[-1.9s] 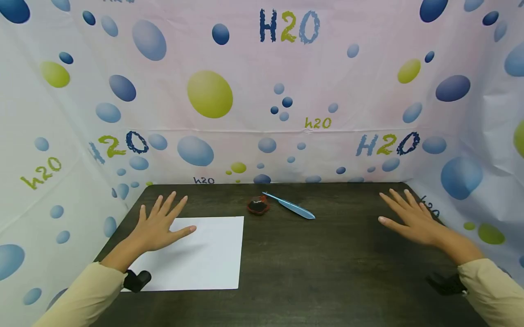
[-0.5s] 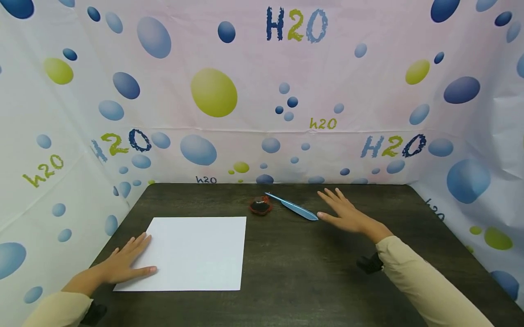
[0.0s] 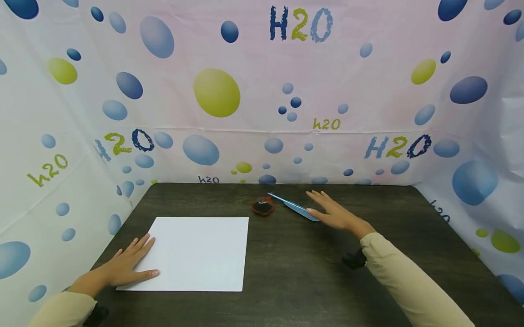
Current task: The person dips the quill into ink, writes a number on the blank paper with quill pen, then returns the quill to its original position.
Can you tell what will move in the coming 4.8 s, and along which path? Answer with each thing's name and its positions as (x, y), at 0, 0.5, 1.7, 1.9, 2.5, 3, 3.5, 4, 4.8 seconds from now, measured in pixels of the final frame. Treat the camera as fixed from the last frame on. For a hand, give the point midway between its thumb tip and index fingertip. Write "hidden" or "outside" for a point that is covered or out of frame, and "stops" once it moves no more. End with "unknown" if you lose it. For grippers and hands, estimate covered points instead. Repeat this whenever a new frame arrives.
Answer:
light blue feather quill pen: (296, 208) (296, 208) (289, 204) (288, 204) (288, 205) (292, 210) (290, 208) (287, 207) (281, 206)
right hand: (307, 202) (294, 197) (285, 202) (284, 203) (283, 204) (285, 200) (287, 196) (284, 196) (278, 195)

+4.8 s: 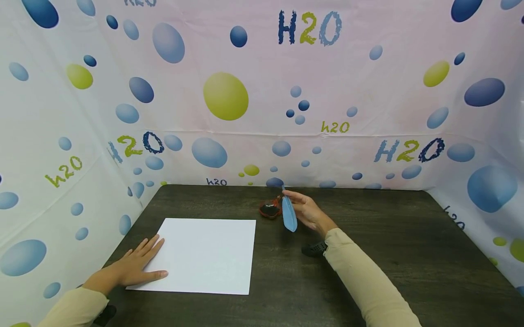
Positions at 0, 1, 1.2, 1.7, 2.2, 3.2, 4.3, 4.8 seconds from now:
light blue feather quill pen: (288, 209) (302, 196) (301, 197) (304, 197) (298, 196) (293, 196) (287, 198) (286, 198)
right hand: (285, 198) (284, 200) (283, 203) (283, 201) (280, 206) (277, 208) stops

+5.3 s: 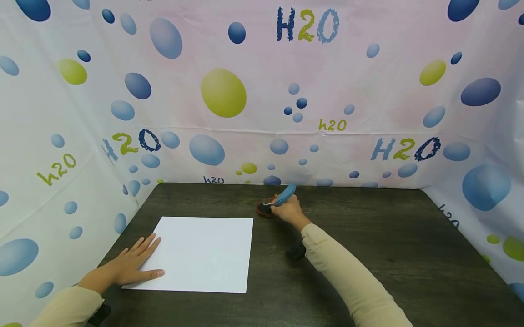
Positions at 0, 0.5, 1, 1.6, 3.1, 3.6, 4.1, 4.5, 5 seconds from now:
light blue feather quill pen: (282, 197) (284, 197) (276, 200) (253, 211) (225, 229) (223, 229) stops
right hand: (271, 207) (270, 202) (259, 206) (233, 217) (209, 233) (210, 232) (210, 232) stops

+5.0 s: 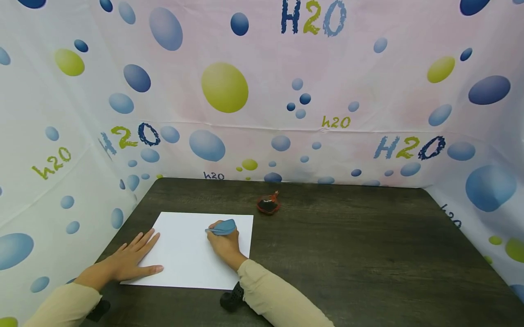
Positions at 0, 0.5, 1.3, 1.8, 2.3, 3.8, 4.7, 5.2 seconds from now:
light blue feather quill pen: (221, 229) (217, 231) (213, 234) (215, 235) (220, 236) (233, 229) (228, 228) (222, 230)
right hand: (207, 232) (201, 236) (196, 243) (196, 250) (200, 253) (216, 242) (211, 237) (205, 241)

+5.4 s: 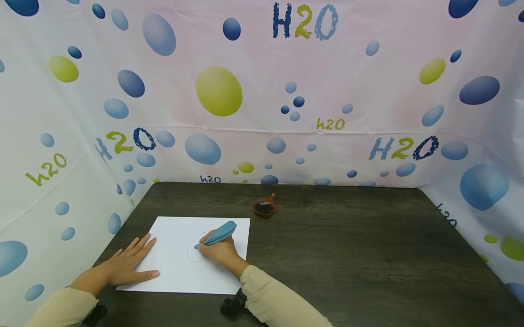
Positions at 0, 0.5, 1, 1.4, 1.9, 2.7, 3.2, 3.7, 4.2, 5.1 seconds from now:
light blue feather quill pen: (216, 236) (212, 240) (211, 241) (210, 241) (218, 235) (244, 219) (263, 218) (270, 218) (276, 220) (288, 229)
right hand: (198, 246) (192, 252) (191, 254) (191, 254) (197, 245) (225, 224) (245, 215) (256, 208) (270, 207) (283, 206)

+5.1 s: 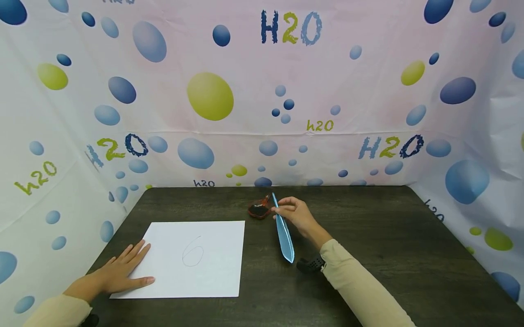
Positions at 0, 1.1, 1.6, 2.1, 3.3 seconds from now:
light blue feather quill pen: (282, 229) (294, 211) (291, 208) (289, 210) (280, 205)

